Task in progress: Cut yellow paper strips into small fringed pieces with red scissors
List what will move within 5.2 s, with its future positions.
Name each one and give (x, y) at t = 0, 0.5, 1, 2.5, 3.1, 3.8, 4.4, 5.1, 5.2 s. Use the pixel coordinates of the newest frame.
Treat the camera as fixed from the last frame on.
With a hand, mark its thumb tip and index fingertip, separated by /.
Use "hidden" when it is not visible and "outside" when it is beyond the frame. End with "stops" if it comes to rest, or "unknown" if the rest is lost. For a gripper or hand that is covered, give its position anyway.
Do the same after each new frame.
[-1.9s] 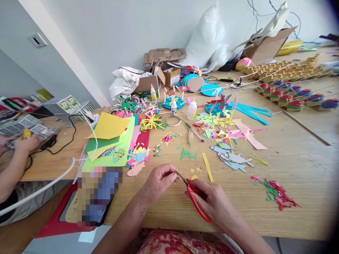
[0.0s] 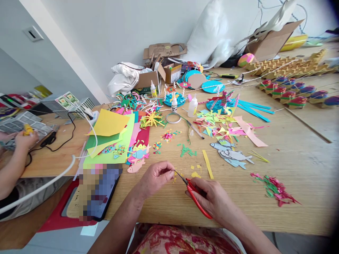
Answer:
red-handled scissors: (193, 192) (192, 192) (185, 172) (194, 187) (192, 187) (190, 186) (192, 190) stops
left hand: (175, 173)/(174, 177) (174, 171)/(174, 174) (178, 174)/(182, 177) (177, 169)/(176, 173) (178, 166)/(178, 170) (178, 166)/(179, 172) (177, 170)/(176, 176) (173, 167)/(174, 173) (173, 167)/(173, 173)
right hand: (187, 187)/(195, 197) (185, 187)/(191, 195) (185, 173)/(184, 174) (188, 181)/(193, 189) (185, 182)/(191, 190) (185, 182)/(188, 189) (187, 185)/(191, 193) stops

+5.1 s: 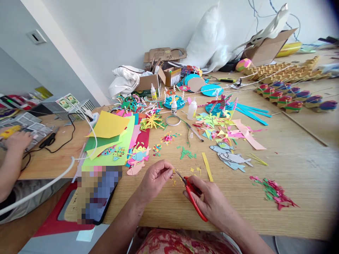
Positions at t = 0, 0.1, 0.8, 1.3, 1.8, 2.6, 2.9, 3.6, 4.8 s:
red-handled scissors: (191, 193) (191, 193) (182, 178) (189, 171) (187, 177) (187, 187) (187, 189) stops
small yellow paper piece: (175, 170) (175, 171) (178, 177) (179, 173) (175, 172) (174, 167) (174, 169) (171, 169) (170, 169)
left hand: (173, 170)/(173, 175) (173, 170)/(173, 175) (176, 181)/(181, 185) (177, 174)/(177, 181) (175, 172)/(175, 177) (174, 169)/(175, 174) (174, 170)/(175, 175) (170, 170)/(171, 175) (169, 172)/(168, 176)
right hand: (185, 188)/(190, 195) (184, 189)/(189, 195) (180, 178)/(181, 180) (180, 173)/(184, 172) (180, 177)/(185, 180) (182, 183)/(185, 190) (183, 185)/(185, 190) (182, 185)/(187, 195) (182, 186)/(188, 194)

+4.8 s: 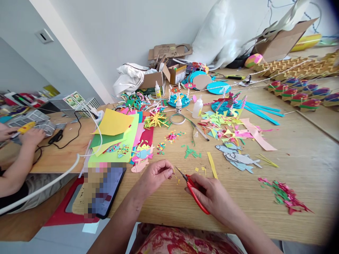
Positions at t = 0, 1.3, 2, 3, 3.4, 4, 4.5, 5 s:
red-handled scissors: (193, 190) (199, 189) (221, 167) (215, 162) (212, 162) (210, 162) (209, 162) (208, 164)
small yellow paper piece: (174, 168) (158, 143) hidden hidden hidden hidden hidden hidden
small yellow paper piece: (197, 169) (197, 169) (199, 169) (206, 159) (204, 160) (201, 162) stops
left hand: (174, 171)/(173, 175) (157, 144)/(158, 148) (195, 168)/(198, 167) (200, 159)/(200, 161) (198, 162)/(199, 165) (196, 164)/(200, 163) (195, 164)/(194, 164) (195, 165)/(199, 163)
right hand: (187, 185)/(193, 194) (193, 184)/(197, 191) (212, 161)/(214, 167) (204, 161)/(207, 160) (203, 163)/(204, 160) (199, 165)/(202, 162) stops

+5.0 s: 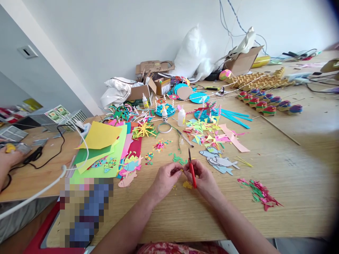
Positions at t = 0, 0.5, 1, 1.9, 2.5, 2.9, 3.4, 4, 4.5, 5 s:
red-handled scissors: (192, 170) (190, 190) (186, 193) (186, 197) (187, 200) (188, 202) (186, 203) stops
small yellow paper piece: (182, 170) (175, 169) (174, 170) (171, 174) (169, 176) (168, 178) (169, 180) stops
left hand: (181, 173)/(185, 170) (176, 170)/(176, 174) (174, 170)/(175, 174) (173, 175)/(173, 179) (170, 179)/(170, 183) (169, 180)/(168, 183) (168, 181)/(168, 184) (168, 182)/(167, 184) (168, 180)/(169, 184) (169, 183)/(169, 188)
right hand: (182, 173)/(186, 169) (182, 184)/(187, 191) (179, 187)/(186, 195) (180, 190)/(185, 200) (180, 195)/(186, 203) (181, 196)/(188, 205) (179, 196)/(184, 204) stops

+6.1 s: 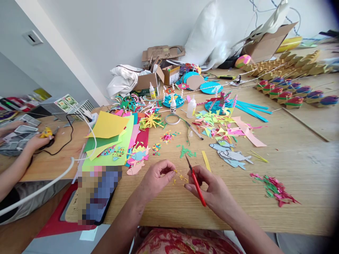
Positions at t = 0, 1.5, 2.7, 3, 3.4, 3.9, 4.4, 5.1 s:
red-handled scissors: (195, 181) (189, 165) (190, 188) (191, 188) (191, 189) (191, 189) (195, 182) (193, 189)
small yellow paper piece: (176, 171) (180, 166) (175, 166) (175, 165) (174, 167) (164, 158) (158, 142) hidden
left hand: (175, 173)/(176, 174) (179, 169)/(180, 173) (176, 169)/(176, 173) (175, 170)/(175, 173) (174, 169)/(174, 172) (162, 159)/(164, 163) (155, 144)/(156, 148) (186, 172)/(184, 171)
right hand: (186, 183)/(191, 184) (182, 166)/(184, 165) (184, 182)/(187, 188) (185, 184)/(189, 189) (185, 184)/(189, 190) (185, 182)/(191, 190) (190, 177)/(191, 181) (193, 185)/(195, 187)

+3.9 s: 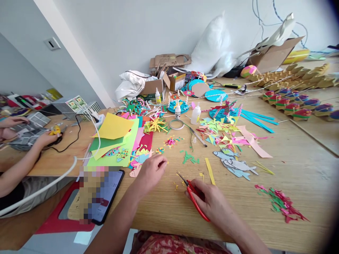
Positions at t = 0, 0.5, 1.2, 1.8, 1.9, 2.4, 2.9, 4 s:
red-handled scissors: (193, 195) (198, 189) (195, 196) (235, 198) (234, 198) (229, 195) (227, 194) (230, 191)
small yellow paper piece: (167, 162) (161, 145) hidden hidden hidden hidden hidden hidden
left hand: (165, 163)/(167, 167) (159, 148)/(159, 152) (189, 177)/(187, 177) (197, 173)/(199, 174) (199, 174)/(202, 174) stops
right hand: (187, 188)/(193, 197) (193, 184)/(193, 188) (195, 192)/(197, 194) (230, 189)/(229, 193) (229, 189)/(229, 193) (223, 188)/(222, 188) (221, 189)/(220, 186) (224, 184)/(226, 189)

